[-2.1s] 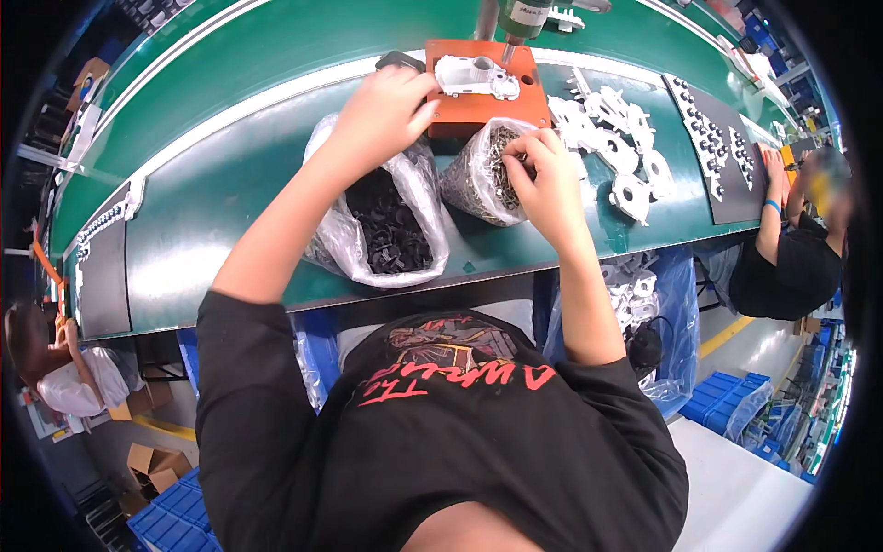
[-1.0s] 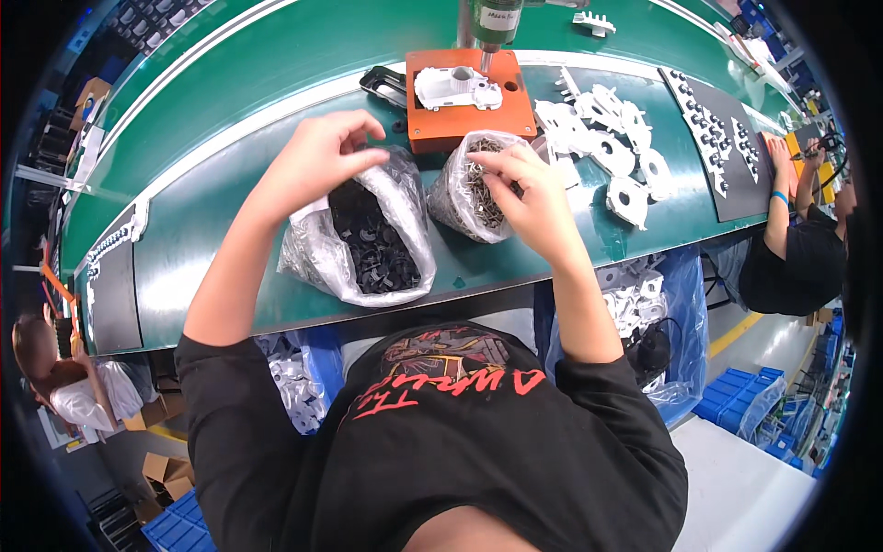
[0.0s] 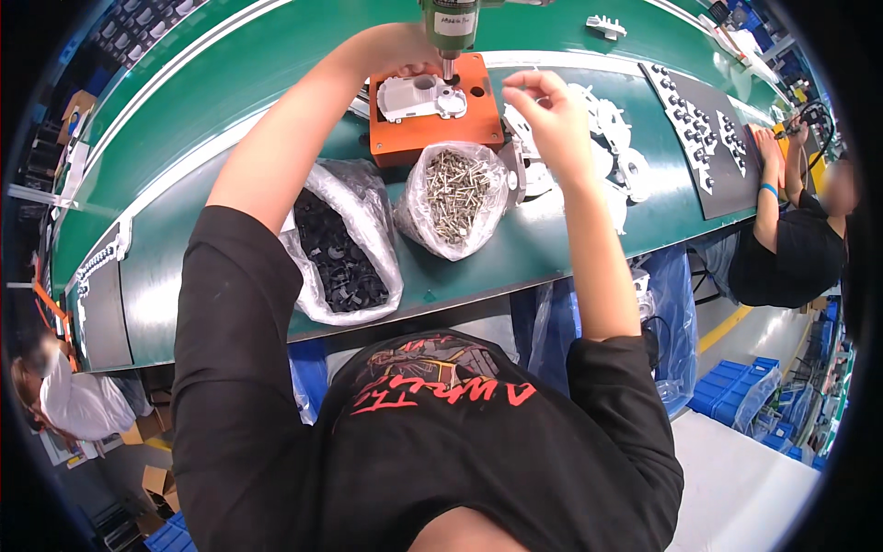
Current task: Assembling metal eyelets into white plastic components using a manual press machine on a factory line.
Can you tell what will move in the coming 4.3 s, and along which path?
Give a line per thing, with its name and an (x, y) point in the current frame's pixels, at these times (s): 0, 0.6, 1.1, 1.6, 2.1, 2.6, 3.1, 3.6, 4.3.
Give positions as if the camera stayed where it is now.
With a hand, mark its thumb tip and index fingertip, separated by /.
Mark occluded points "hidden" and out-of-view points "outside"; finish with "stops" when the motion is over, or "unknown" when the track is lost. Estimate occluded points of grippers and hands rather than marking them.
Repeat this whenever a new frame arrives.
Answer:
white plastic housing: (421, 98) (421, 98) (426, 96) (429, 90) (434, 90) (441, 87) (425, 95) (449, 95) (335, 52)
metal press lever: outside outside outside outside outside outside (480, 4) outside outside
small metal eyelet pin: (502, 84) (459, 75) (457, 83) (461, 83) (460, 88) hidden hidden hidden hidden
left hand: (445, 68)/(439, 64) (449, 78)/(454, 62) (425, 124)/(419, 101) (447, 134)/(431, 111) (446, 132)/(435, 109) (444, 133)/(433, 115) (427, 136)/(415, 113) (432, 98)/(428, 62) (229, 103)/(210, 102)
right hand: (505, 92)/(506, 86) (466, 72)/(465, 69) (455, 81)/(457, 77) (462, 81)/(466, 79) (490, 96)/(464, 89) unknown

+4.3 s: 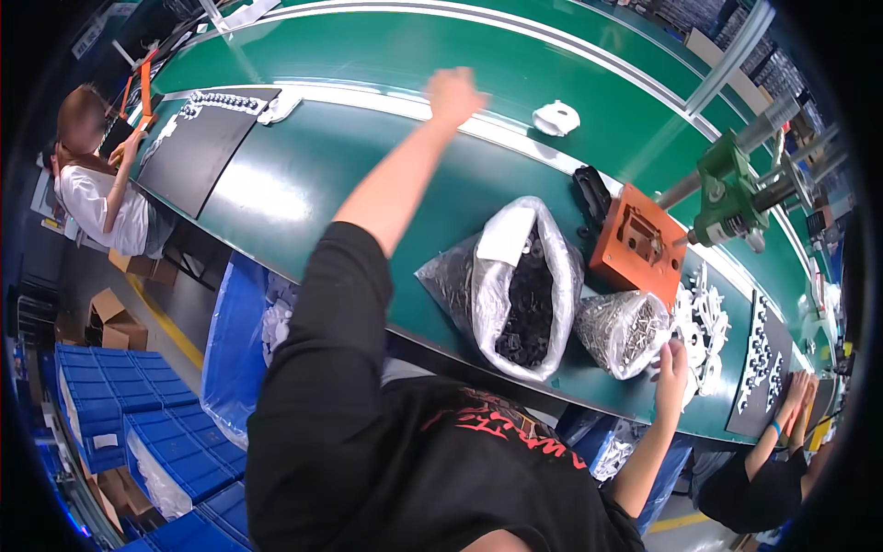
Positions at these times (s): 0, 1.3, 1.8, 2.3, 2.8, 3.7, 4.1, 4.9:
white plastic housing: hidden (627, 347) (603, 356) (592, 379) (601, 369) (595, 379) (587, 384) (650, 246)
left hand: (481, 97)/(463, 78) (596, 350)/(611, 322) (577, 353)/(588, 337) (558, 392)/(582, 366) (558, 407)/(586, 358) (559, 429)/(572, 360) (554, 388)/(579, 366) (641, 251)/(648, 244)
right hand: (667, 345)/(666, 343) (606, 387)/(643, 318) (589, 381)/(616, 327) (628, 385)/(592, 329) (632, 366)/(590, 336) (627, 373)/(587, 333) (624, 360)/(570, 335) (628, 342)/(636, 329)

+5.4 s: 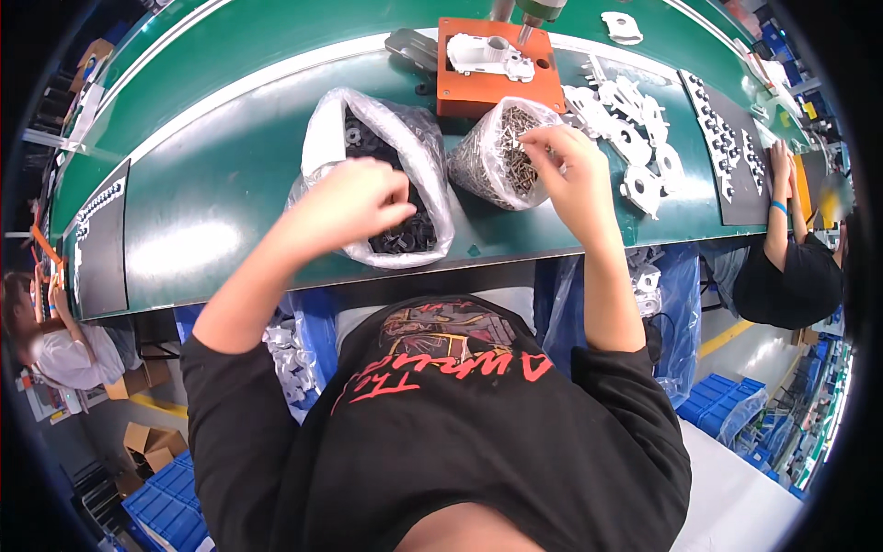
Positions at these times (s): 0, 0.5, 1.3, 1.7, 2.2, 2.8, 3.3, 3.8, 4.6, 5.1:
metal press lever: outside outside outside outside outside outside outside outside hidden (636, 36)
small metal eyelet pin: (519, 142) (536, 143) (577, 150) (575, 115) (530, 60) (519, 55) (521, 55) (524, 55) hidden hidden
left hand: (406, 210)/(393, 200) (405, 221)/(396, 211) (502, 21)/(497, 20) (507, 47)/(496, 35) (501, 37)/(499, 23) (487, 97)/(487, 67) (487, 98)/(484, 71) (490, 95)/(486, 69) (503, 84)/(503, 71) (489, 86)/(488, 65)
right hand: (531, 151)/(530, 141) (549, 145)/(546, 135) (583, 155)/(590, 142) (581, 130)/(577, 113) (543, 60)/(549, 49) (523, 56)/(531, 51) (525, 53)/(530, 49) (539, 67)/(526, 56) unknown

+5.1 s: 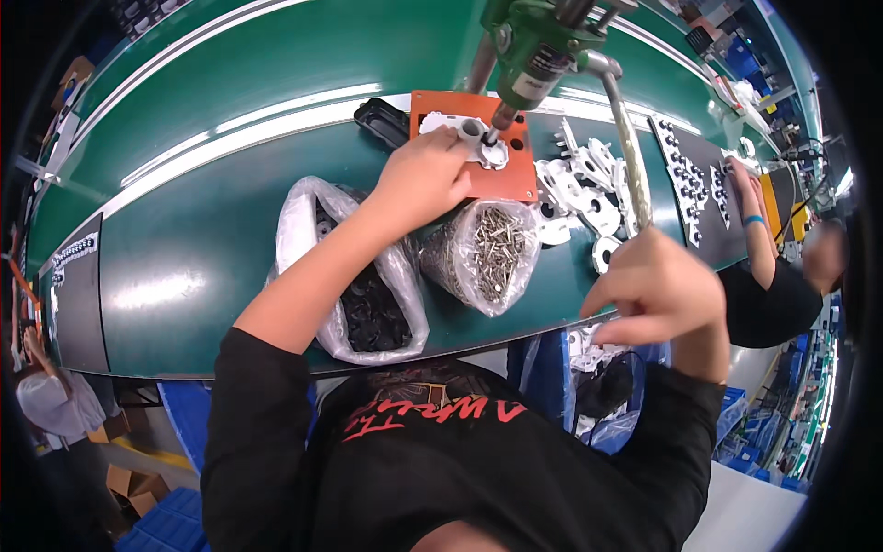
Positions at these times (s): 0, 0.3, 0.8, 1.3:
white plastic housing: (466, 138) (482, 141) (410, 36) (382, 18)
metal press lever: (629, 149) (626, 40) (591, 58) (591, 58)
small black plastic piece: (488, 139) (488, 139) (414, 30) hidden
left hand: (465, 172)/(464, 148) (475, 141)/(464, 110) (422, 57)/(389, 44) (251, 287)/(228, 264)

